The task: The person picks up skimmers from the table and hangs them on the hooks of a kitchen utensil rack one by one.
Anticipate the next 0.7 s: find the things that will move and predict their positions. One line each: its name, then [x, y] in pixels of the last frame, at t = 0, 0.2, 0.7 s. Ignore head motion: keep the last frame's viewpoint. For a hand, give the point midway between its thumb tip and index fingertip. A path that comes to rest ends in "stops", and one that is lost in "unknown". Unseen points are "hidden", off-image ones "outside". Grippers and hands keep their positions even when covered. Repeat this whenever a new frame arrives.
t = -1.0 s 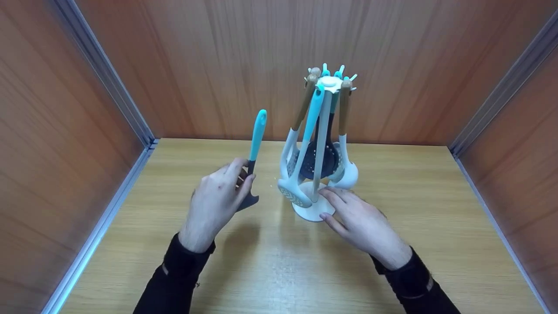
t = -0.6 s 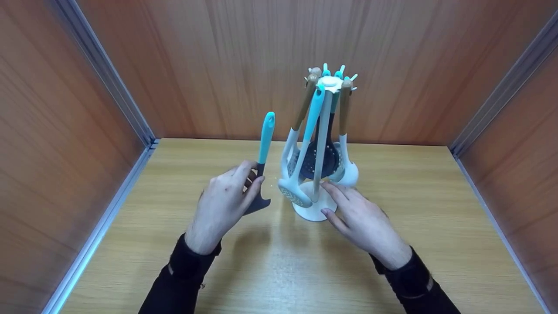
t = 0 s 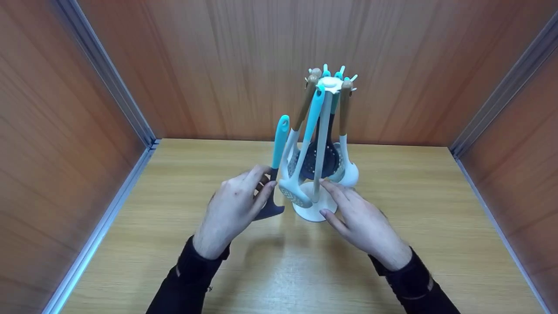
black slotted skimmer with turquoise handle: [275, 167] [280, 170] [294, 180]
left hand: [269, 179] [274, 181] [288, 188]

